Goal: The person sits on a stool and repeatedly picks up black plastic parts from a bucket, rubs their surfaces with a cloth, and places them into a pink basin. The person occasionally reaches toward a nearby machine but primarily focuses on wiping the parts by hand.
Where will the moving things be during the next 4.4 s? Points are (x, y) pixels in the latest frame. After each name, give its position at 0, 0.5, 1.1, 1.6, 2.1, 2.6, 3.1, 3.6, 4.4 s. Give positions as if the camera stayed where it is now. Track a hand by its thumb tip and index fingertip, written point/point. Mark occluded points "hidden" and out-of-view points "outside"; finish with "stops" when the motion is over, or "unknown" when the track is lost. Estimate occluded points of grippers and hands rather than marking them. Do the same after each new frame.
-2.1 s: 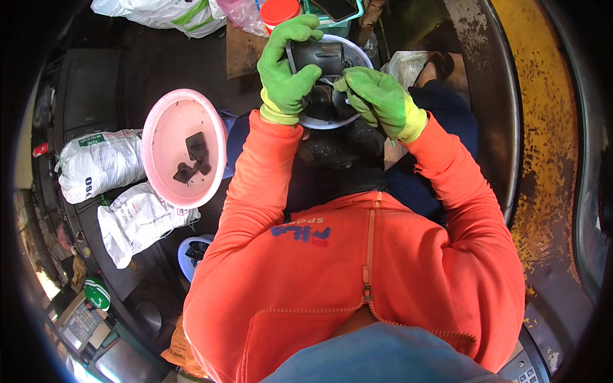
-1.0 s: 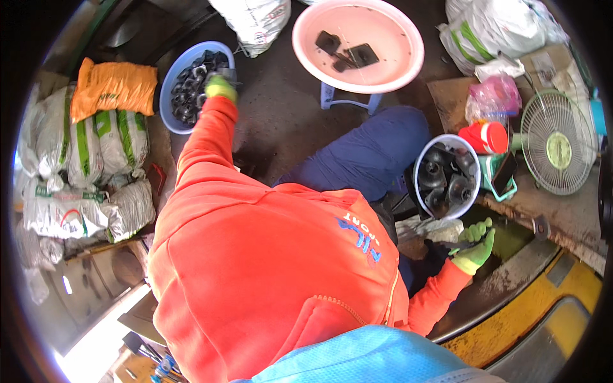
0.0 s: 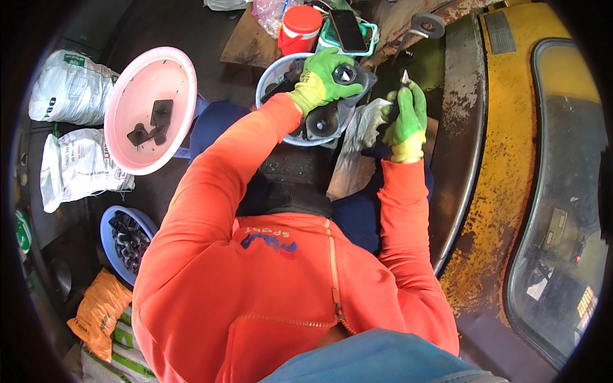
black plastic flanged part: (351, 81) (359, 85) (354, 87) (352, 102) (367, 94) (357, 108) (340, 130) (366, 103) (352, 110)
left hand: (357, 90)/(350, 62) (371, 101)/(361, 64) (374, 103)/(356, 70) (361, 118)/(370, 91) (362, 113)/(374, 67) (363, 131)/(377, 95) (336, 157)/(362, 130) (346, 117)/(378, 73) (360, 131)/(372, 99)
right hand: (404, 91)/(403, 82) (364, 103)/(364, 80) (344, 94)/(347, 77) (337, 118)/(342, 93) (337, 110)/(351, 76) (328, 126)/(335, 92) (320, 162)/(324, 114) (336, 107)/(339, 88) (324, 131)/(334, 92)

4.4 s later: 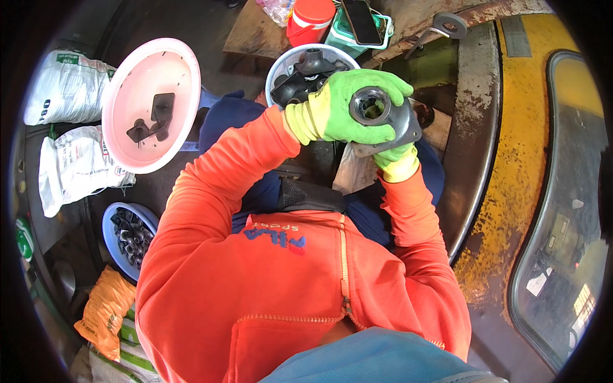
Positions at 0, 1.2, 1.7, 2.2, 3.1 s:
black plastic flanged part: (382, 117) (389, 108) (382, 127) (366, 156) (388, 118)
left hand: (383, 134)/(398, 102) (396, 129)/(403, 93) (384, 146)/(399, 117) (350, 182)/(385, 170) (391, 138)/(400, 100)
right hand: (343, 131)/(356, 91) (368, 103)/(378, 78) (348, 139)/(355, 105) (341, 159)/(341, 129) (352, 119)/(364, 91)

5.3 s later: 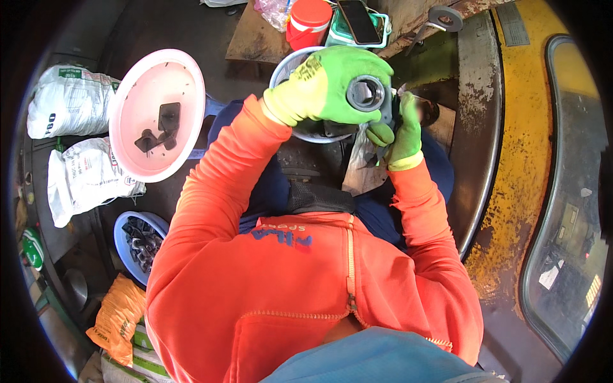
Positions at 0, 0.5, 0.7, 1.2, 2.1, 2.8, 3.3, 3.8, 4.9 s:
black plastic flanged part: (367, 96) (365, 83) (356, 73) (346, 79) (361, 70) (370, 84) (346, 72) (343, 73) (366, 82)
small black-handled trimming knife: (396, 107) (415, 96) (410, 97) (385, 93) (297, 146) (402, 92) (391, 88) (374, 88) (378, 119)
left hand: (373, 119)/(389, 82) (340, 38)/(385, 60) (323, 28)/(377, 48) (348, 66)/(369, 55) (363, 79)/(367, 43) (341, 64)/(378, 51) (339, 57)/(365, 46) (332, 60)/(363, 46) (365, 108)/(366, 46)
right hand: (408, 94)/(372, 86) (397, 86)/(406, 69) (411, 95)/(408, 79) (383, 101)/(383, 85) (316, 140)/(307, 123) (385, 92)/(385, 77) (392, 92)/(390, 79) (373, 97)/(375, 78) (389, 107)/(363, 115)

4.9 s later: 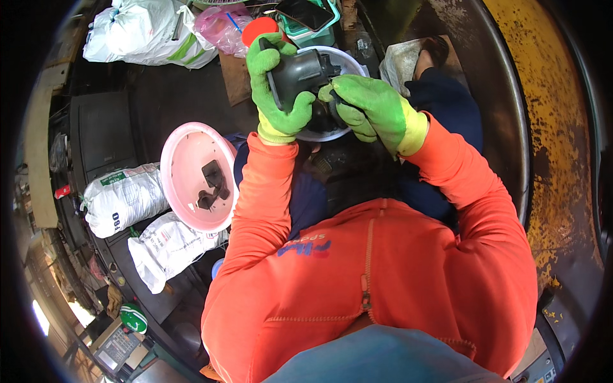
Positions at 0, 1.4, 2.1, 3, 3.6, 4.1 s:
black plastic flanged part: (301, 77) (223, 190) hidden hidden hidden hidden
black plastic flanged part: hidden hidden hidden (323, 63) (342, 67) (342, 76)
small black-handled trimming knife: (339, 99) (378, 69) (376, 46) (370, 56) hidden hidden
left hand: (320, 97)/(273, 50) (233, 198)/(216, 193) (220, 175)/(208, 164) (342, 69)/(315, 37) (358, 79)/(315, 55) (360, 77)/(327, 57)
right hand: (340, 81)/(326, 103) (364, 42)/(348, 52) (374, 41)/(361, 33) (351, 49)/(342, 50) (336, 74)/(326, 49) (330, 82)/(327, 69)

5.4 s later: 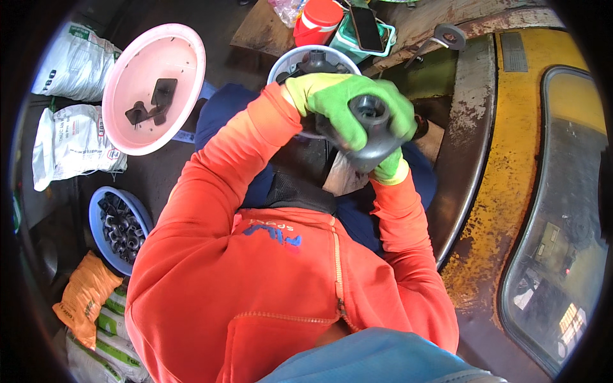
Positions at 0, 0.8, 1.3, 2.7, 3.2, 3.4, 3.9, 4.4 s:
black plastic flanged part: (364, 131) (373, 129) (360, 148) (352, 169) (380, 105) (381, 115) (369, 138) (361, 139)
left hand: (355, 150)/(398, 128) (375, 150)/(390, 120) (354, 171)/(378, 149) (340, 188)/(375, 173) (386, 127)/(393, 88) (381, 128)/(390, 95) (366, 156)/(387, 131) (348, 156)/(395, 138)
right hand: (337, 126)/(347, 97) (336, 144)/(348, 107) (332, 165)/(334, 130) (332, 177)/(329, 137) (354, 102)/(369, 80) (390, 112)/(384, 82) (338, 160)/(341, 124) (332, 136)/(343, 105)

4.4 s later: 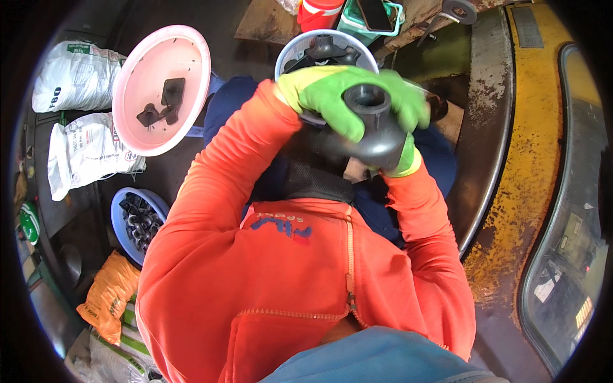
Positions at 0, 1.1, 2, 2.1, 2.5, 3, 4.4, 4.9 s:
black plastic flanged part: (371, 124) (367, 157) (353, 70) (347, 66) (342, 67) (339, 52) (360, 65) (363, 59)
small black-handled trimming knife: hidden hidden (409, 78) (388, 80) (377, 80) (361, 79) (366, 95) (391, 84)
left hand: (358, 144)/(408, 122) (348, 181)/(388, 159) (337, 30)/(376, 44) (340, 30)/(371, 43) (340, 42)/(367, 42) (332, 48)/(355, 11) (361, 88)/(359, 18) (364, 90)/(343, 4)
right hand: (343, 122)/(351, 89) (352, 144)/(350, 106) (414, 76)/(403, 62) (392, 90)/(387, 74) (380, 90)/(378, 71) (360, 92)/(359, 75) (372, 92)/(351, 92) (405, 76)/(380, 72)

